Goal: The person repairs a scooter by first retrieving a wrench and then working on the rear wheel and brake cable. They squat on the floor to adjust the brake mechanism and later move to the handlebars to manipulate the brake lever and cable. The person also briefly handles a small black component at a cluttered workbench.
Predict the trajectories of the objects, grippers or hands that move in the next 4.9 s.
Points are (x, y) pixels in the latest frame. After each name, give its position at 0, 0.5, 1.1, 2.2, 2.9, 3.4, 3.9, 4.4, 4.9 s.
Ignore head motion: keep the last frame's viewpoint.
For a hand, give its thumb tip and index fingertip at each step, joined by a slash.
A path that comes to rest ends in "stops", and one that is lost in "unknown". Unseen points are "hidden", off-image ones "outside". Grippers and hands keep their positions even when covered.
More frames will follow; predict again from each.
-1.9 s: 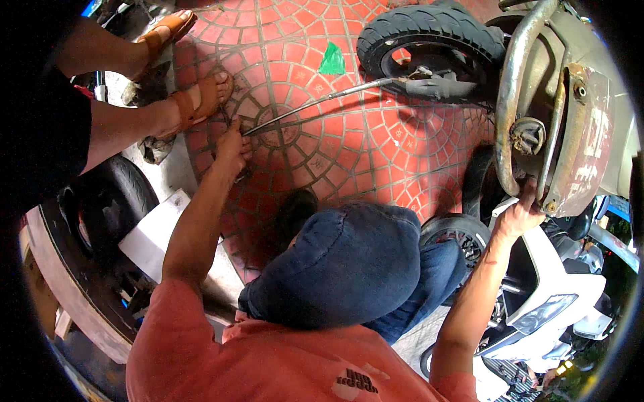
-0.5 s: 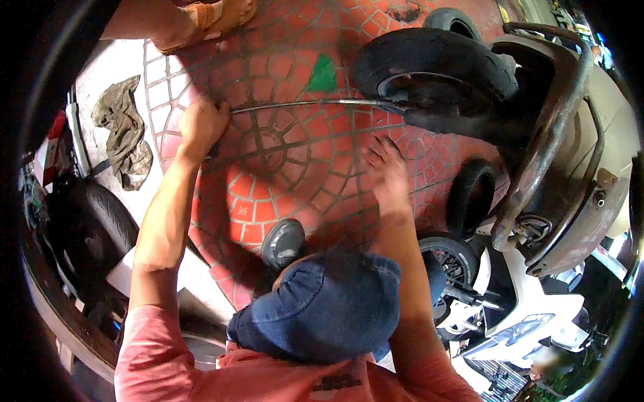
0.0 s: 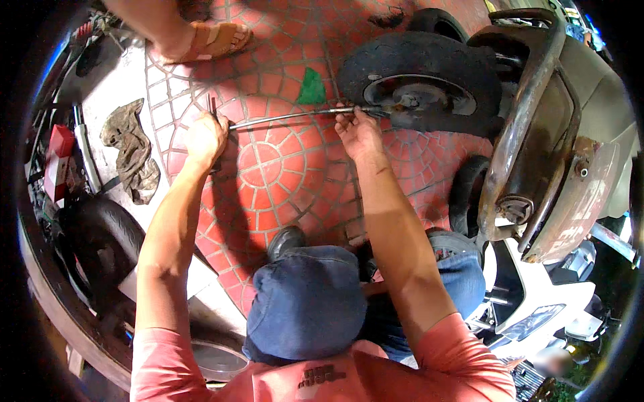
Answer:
long T-handle socket wrench: (292, 115) (291, 113) (277, 111) (283, 100) (278, 85) (281, 92) (277, 88) (285, 96) (279, 117)
left hand: (224, 120)/(212, 120) (223, 113)/(215, 119) (182, 100)/(200, 103) (197, 133)/(208, 122) (185, 91)/(195, 88) (192, 106)/(209, 115) (200, 120)/(207, 116) (211, 122)/(215, 127) (228, 156)/(226, 154)
right hand: (359, 108)/(351, 107) (362, 106)/(354, 107) (367, 106)/(355, 104) (379, 156)/(368, 150) (360, 167)/(348, 165) (356, 162)/(345, 160) (357, 170)/(348, 169) (355, 172)/(345, 169) (335, 180)/(327, 182)

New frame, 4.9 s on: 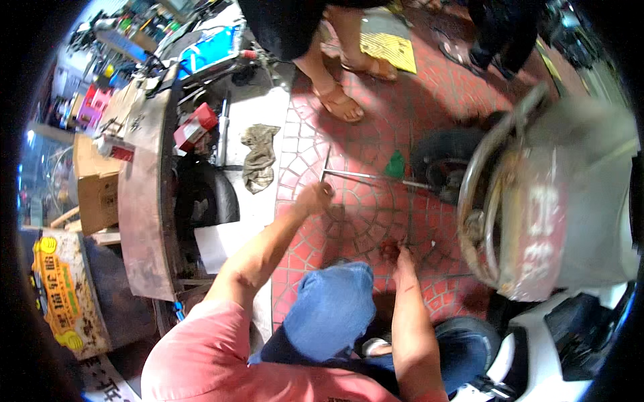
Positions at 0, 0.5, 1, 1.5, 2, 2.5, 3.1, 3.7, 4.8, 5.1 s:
left hand: (327, 193)/(326, 192) (234, 319)/(234, 324) (153, 313)/(163, 325) (131, 32)/(131, 39) (106, 61)/(102, 61) (94, 100)/(99, 101) (84, 92)/(85, 100) (100, 61)/(100, 68) outside outside
right hand: (397, 240)/(390, 240) (381, 288)/(373, 292) (483, 248)/(479, 269) (532, 174)/(517, 200) (187, 5)/(221, 3) outside outside outside unknown

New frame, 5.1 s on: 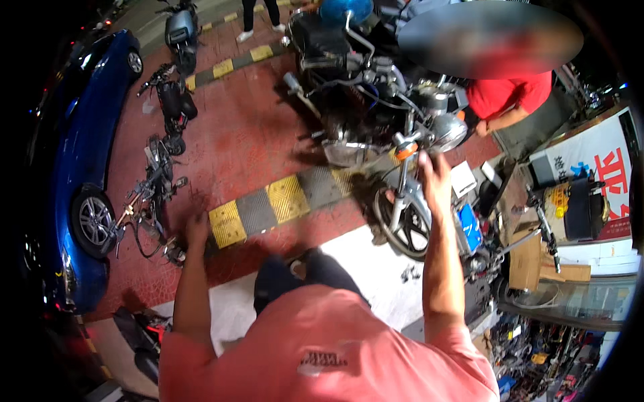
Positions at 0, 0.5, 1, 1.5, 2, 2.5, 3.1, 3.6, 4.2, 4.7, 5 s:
black motorcycle with round headlight: (387, 111) (387, 111) (389, 116) (399, 140) (414, 153) (389, 145) (315, 54) stops
left hand: (208, 219)/(210, 221) (294, 67)/(298, 70) (344, 77)/(343, 71) (368, 137)/(375, 122) (387, 146)/(399, 134) (375, 114)/(377, 97) (377, 216)/(366, 213) (415, 277)/(401, 276) (474, 311)/(466, 309) (522, 339)/(515, 337) (502, 339)/(497, 341)
right hand: (421, 154)/(421, 155) (359, 83)/(376, 65) (374, 89)/(389, 83) (417, 151)/(424, 145) (436, 182)/(451, 177) (387, 344)/(390, 345) (408, 375)/(404, 375) (430, 384)/(424, 384) (468, 398)/(461, 399) outside outside

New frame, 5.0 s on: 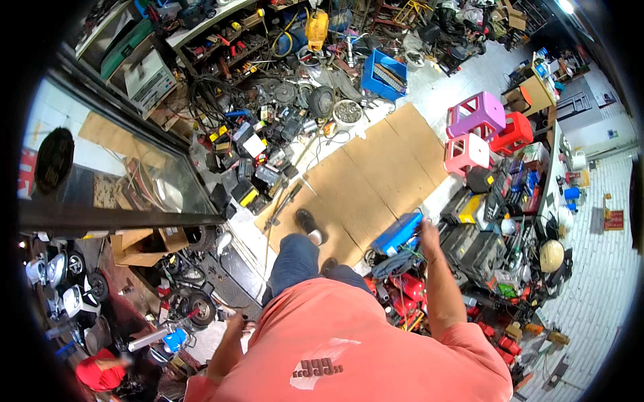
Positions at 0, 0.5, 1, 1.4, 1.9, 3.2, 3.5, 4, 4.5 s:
small metal spanner: hidden hidden hidden hidden (253, 103) (209, 299) outside (174, 382) (159, 396)
left hand: (239, 307)/(244, 315) (210, 98)/(196, 96) (180, 57)/(170, 48) (183, 51)/(178, 43) (194, 48)/(182, 41) (328, 357)/(331, 353) (295, 395)/(299, 392) outside outside
right hand: (423, 219)/(415, 226) (363, 142)/(367, 151) (265, 96)/(274, 99) (244, 84)/(247, 84) (263, 104)/(267, 103) (211, 296)/(212, 290) outside (174, 385)/(176, 381) (158, 398)/(158, 393)

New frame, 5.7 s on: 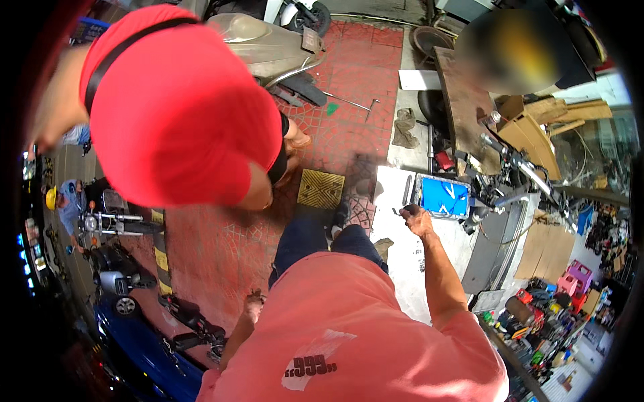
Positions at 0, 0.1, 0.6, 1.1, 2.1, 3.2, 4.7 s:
long T-handle socket wrench: (349, 103) (349, 103) (349, 103) (349, 103) (349, 103) (349, 103) (346, 126)
small metal spanner: (401, 213) (403, 208) (423, 144) (443, 45) hidden hidden (308, 87)
left hand: (254, 285)/(262, 295) (250, 285)/(258, 294) (266, 202)/(272, 213) (318, 112)/(330, 119) (345, 45)/(347, 41) (344, 37)/(346, 42) (382, 122)/(383, 121)
right hand: (404, 212)/(407, 212) (404, 197)/(407, 198) (423, 137)/(427, 141) (438, 40)/(439, 45) (330, 24)/(324, 27) (342, 39)/(341, 43) (312, 86)/(309, 88)

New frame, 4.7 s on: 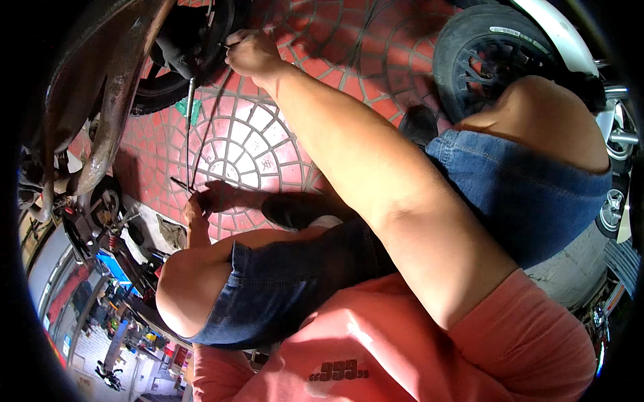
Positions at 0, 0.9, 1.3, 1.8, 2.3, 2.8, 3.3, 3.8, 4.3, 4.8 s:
long T-handle socket wrench: (188, 133) (186, 136) (186, 135) (187, 134) (185, 136) (187, 137) (187, 141) (190, 140) (189, 134) (171, 153)
small metal spanner: (229, 45) (205, 63) (203, 60) (204, 59) (204, 59) (205, 59) (202, 60) (203, 60) (224, 46) (246, 34)
left hand: (194, 203)/(200, 203) (186, 200)/(191, 201) (185, 203)/(191, 205) (188, 201)/(194, 204) (189, 203)/(195, 206) (192, 203)/(197, 207) (191, 207)/(196, 207) (189, 204)/(197, 212) (193, 190)/(194, 188) (171, 184)/(178, 178)
right hand: (230, 56)/(227, 49) (214, 69)/(213, 69) (211, 66)/(213, 64) (211, 65)/(213, 61) (212, 67)/(213, 64) (212, 66)/(214, 66) (206, 64)/(212, 61) (213, 61)/(219, 61) (233, 44)/(235, 38) (238, 27)/(239, 29)

